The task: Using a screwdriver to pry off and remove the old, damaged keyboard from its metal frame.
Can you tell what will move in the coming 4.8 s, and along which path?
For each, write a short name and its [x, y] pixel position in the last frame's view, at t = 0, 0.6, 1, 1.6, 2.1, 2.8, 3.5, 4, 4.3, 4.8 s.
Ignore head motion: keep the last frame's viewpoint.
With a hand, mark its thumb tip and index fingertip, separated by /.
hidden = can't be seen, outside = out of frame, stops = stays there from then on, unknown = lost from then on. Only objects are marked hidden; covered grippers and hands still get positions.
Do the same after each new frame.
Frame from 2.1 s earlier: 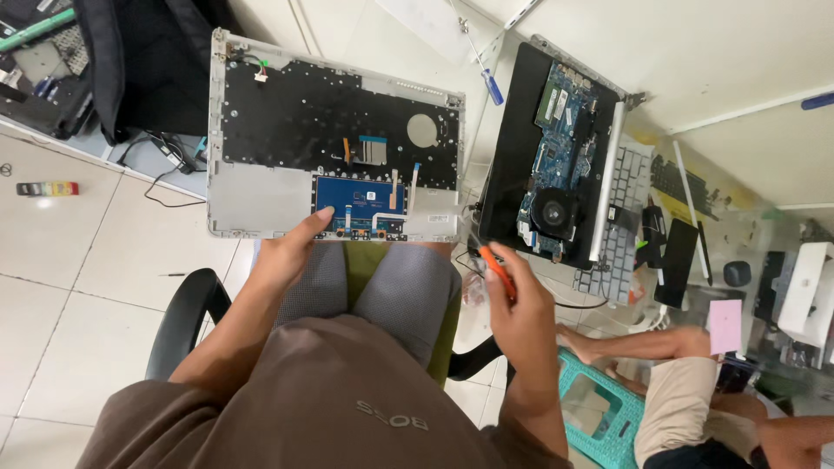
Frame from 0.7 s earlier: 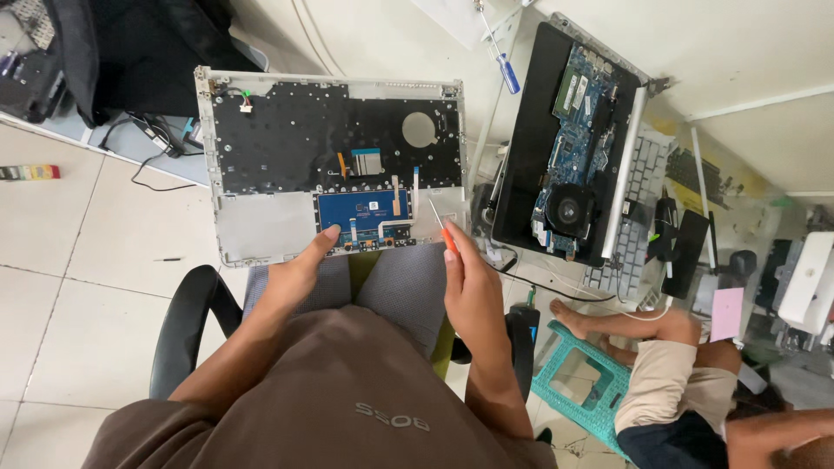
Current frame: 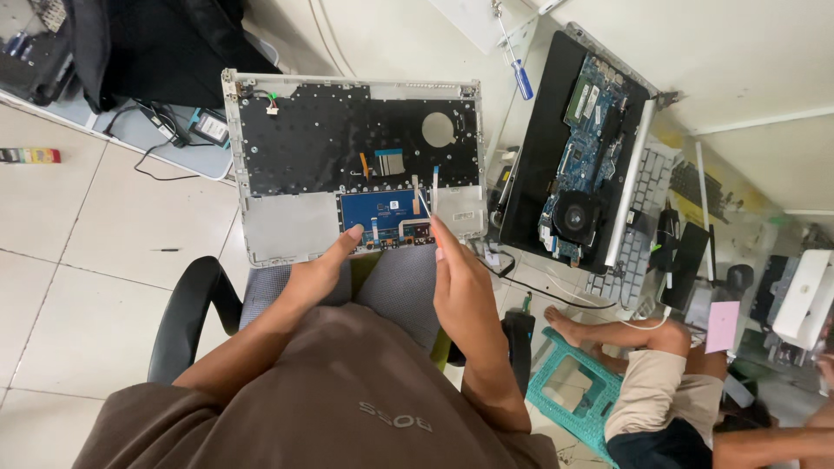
orange-handled screwdriver: [433, 227] [428, 219] [426, 218] [426, 219] [395, 228] [377, 224] [380, 225] [360, 246] [359, 263] [365, 261]
left hand: [354, 258]/[335, 252] [359, 243]/[337, 235] [359, 239]/[341, 231] [360, 263]/[337, 250] [279, 202]/[266, 159] [286, 214]/[272, 171] [245, 172]/[264, 167] [233, 161]/[264, 156] [246, 201]/[274, 183] [242, 205]/[274, 174]
right hand: [442, 260]/[431, 220] [437, 252]/[427, 216] [435, 250]/[426, 214] [437, 248]/[431, 218] [410, 259]/[398, 226] [387, 252]/[378, 216] [400, 246]/[383, 221] [370, 269]/[363, 242] [374, 286]/[360, 260] [378, 282]/[366, 257]

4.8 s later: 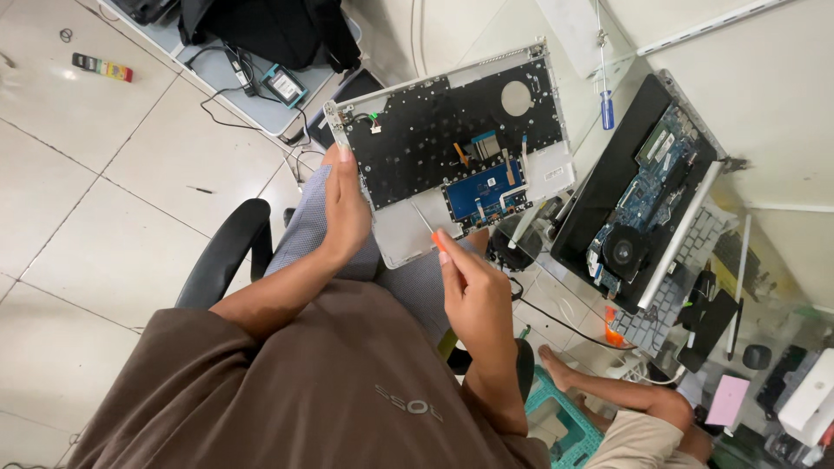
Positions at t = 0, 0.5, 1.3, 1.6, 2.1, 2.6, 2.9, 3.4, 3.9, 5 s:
silver laptop palmrest frame with keyboard: [451, 150] [454, 147] [460, 145] [460, 143] [460, 143] [476, 138] [502, 134] [517, 136] stops
orange-handled screwdriver: [435, 237] [435, 236] [428, 239] [425, 237] [435, 238] [488, 252] [524, 257] [482, 278] [472, 272] [479, 272]
left hand: [338, 156]/[368, 138] [342, 161]/[366, 143] [372, 151]/[381, 169] [379, 145]/[387, 164] [371, 144]/[382, 161] [411, 210]/[416, 213] [433, 234]/[444, 242] [431, 211]/[432, 207] [452, 238]/[437, 204] [454, 237]/[439, 200]
right hand: [442, 260]/[436, 234] [454, 260]/[440, 238] [439, 267]/[428, 244] [435, 256]/[420, 230] [447, 258]/[432, 231] [447, 277]/[487, 256] [499, 269]/[524, 259] [479, 309]/[485, 274] [470, 303]/[479, 274] [477, 297]/[486, 264]

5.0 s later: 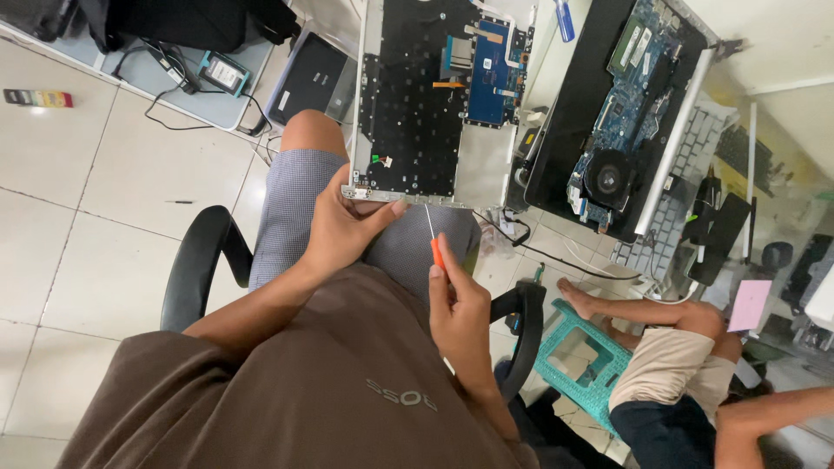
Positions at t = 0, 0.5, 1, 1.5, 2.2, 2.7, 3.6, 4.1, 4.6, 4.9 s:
silver laptop palmrest frame with keyboard: [440, 78] [435, 75] [442, 78] [440, 76] [440, 72] [441, 68] [445, 61] stops
orange-handled screwdriver: [435, 248] [429, 250] [398, 250] [390, 244] [390, 236] [389, 234] [386, 225] [384, 222] [406, 239] [429, 245]
small power jack cable with white connector: [373, 165] [373, 165] [373, 165] [373, 165] [373, 165] [373, 165] [365, 162] [363, 165] [465, 170] [587, 126]
left hand: [403, 214]/[381, 176] [387, 214]/[378, 179] [373, 220]/[374, 173] [369, 212]/[379, 177] [370, 207]/[380, 173] [368, 208]/[380, 174] [363, 175]/[359, 174] [359, 176]/[355, 174] [453, 186]/[460, 176] [581, 139]/[560, 147]
right hand: [437, 275]/[441, 238] [431, 281]/[434, 243] [404, 280]/[400, 242] [392, 272]/[397, 242] [392, 266]/[402, 236] [404, 259]/[394, 231] [391, 256]/[392, 227] [397, 247]/[385, 219] [412, 264]/[407, 240] [433, 271]/[428, 246]

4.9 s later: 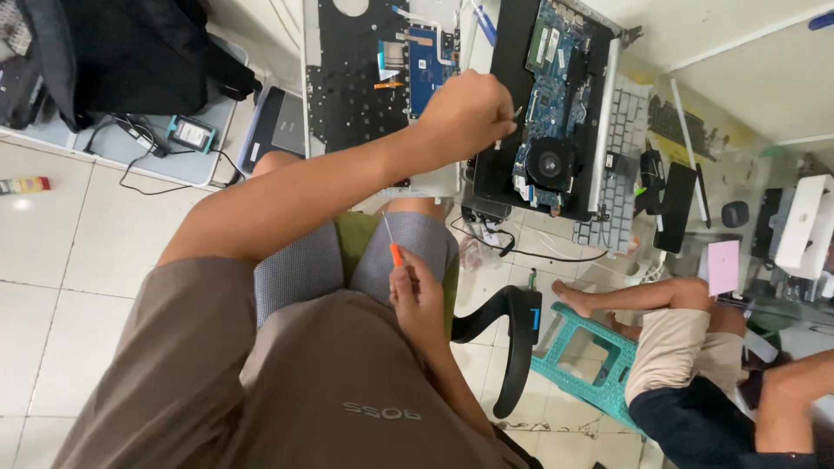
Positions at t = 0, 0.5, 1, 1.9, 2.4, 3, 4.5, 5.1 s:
silver laptop palmrest frame with keyboard: [380, 81] [380, 81] [367, 80] [323, 107] [299, 136] [303, 139] [308, 142] [309, 142]
orange-handled screwdriver: [395, 251] [451, 245] [437, 221] [389, 193] [396, 192] [366, 188] [370, 193] [374, 199]
left hand: [511, 131]/[494, 141] [317, 137]/[278, 109] [346, 206]/[347, 206] [307, 198]/[222, 168] [242, 205]/[181, 136] [249, 200]/[173, 121] [266, 196]/[161, 113] [269, 197]/[150, 113]
right hand: [401, 275]/[395, 254] [454, 268]/[458, 244] [445, 243]/[441, 216] [402, 217]/[391, 190] [410, 220]/[401, 191] [383, 216]/[371, 186] [385, 223]/[378, 194] [397, 215]/[383, 190]

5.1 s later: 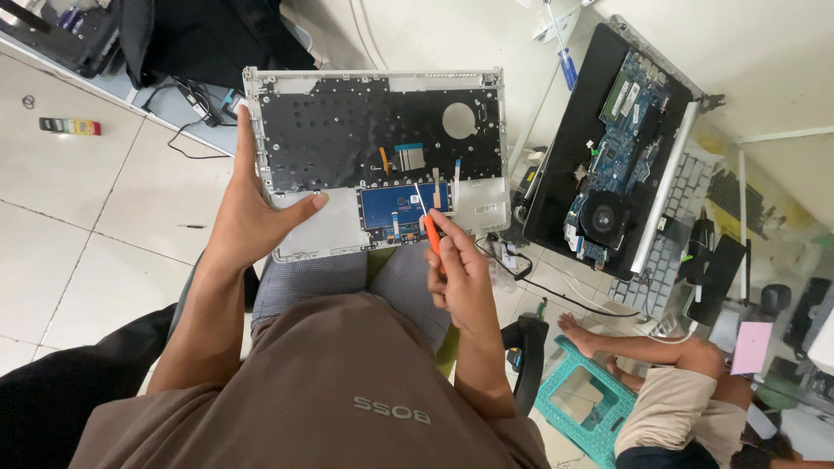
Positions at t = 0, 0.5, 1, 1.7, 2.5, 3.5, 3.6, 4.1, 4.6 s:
silver laptop palmrest frame with keyboard: [379, 160] [381, 160] [381, 160] [381, 160] [381, 160] [324, 105] [326, 90] [330, 90] [370, 94]
orange-handled screwdriver: [429, 225] [432, 224] [437, 224] [481, 226] [479, 219] [495, 245] [489, 247] [463, 238] [463, 245]
left hand: [334, 211]/[241, 112] [409, 220]/[408, 126] [397, 179]/[434, 144] [426, 189]/[436, 144] [440, 273]/[453, 240] [205, 44]/[216, 67] outside/[230, 41] [253, 71]/[224, 36] [323, 70]/[288, 34]
right hand: [450, 246]/[439, 218] [443, 250]/[438, 218] [455, 255]/[444, 221] [484, 252]/[485, 220] [494, 245]/[487, 218] [502, 267]/[497, 238] [494, 271]/[490, 241] [471, 262]/[463, 234] [473, 270]/[467, 243]

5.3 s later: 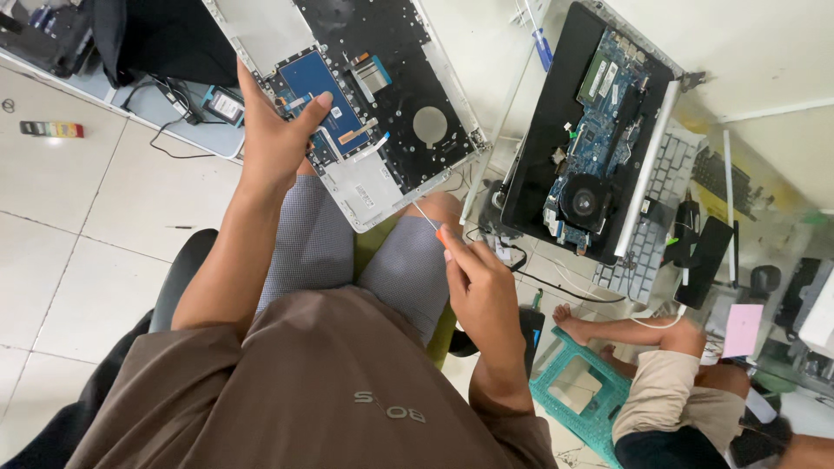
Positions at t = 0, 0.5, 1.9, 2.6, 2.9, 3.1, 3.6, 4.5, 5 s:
silver laptop palmrest frame with keyboard: [344, 78] [343, 80] [370, 86] [370, 84] [370, 81] [371, 81] [370, 75] [347, 79] [375, 89]
orange-handled screwdriver: [440, 234] [428, 237] [486, 228] [476, 229] [472, 230] [478, 229] [481, 248] [482, 218] [448, 271]
left hand: [327, 99]/[243, 52] [326, 102]/[241, 43] [355, 135]/[362, 100] [362, 141]/[362, 100] [364, 143]/[362, 101] [372, 148]/[364, 102] [365, 152]/[360, 81] [286, 80]/[289, 74] [320, 99]/[328, 83]
right hand: [451, 261]/[445, 233] [441, 261]/[433, 235] [495, 256]/[490, 227] [477, 254]/[482, 228] [479, 254]/[478, 225] [481, 255]/[481, 227] [480, 266]/[478, 242] [498, 237]/[486, 219] [466, 303]/[452, 270]

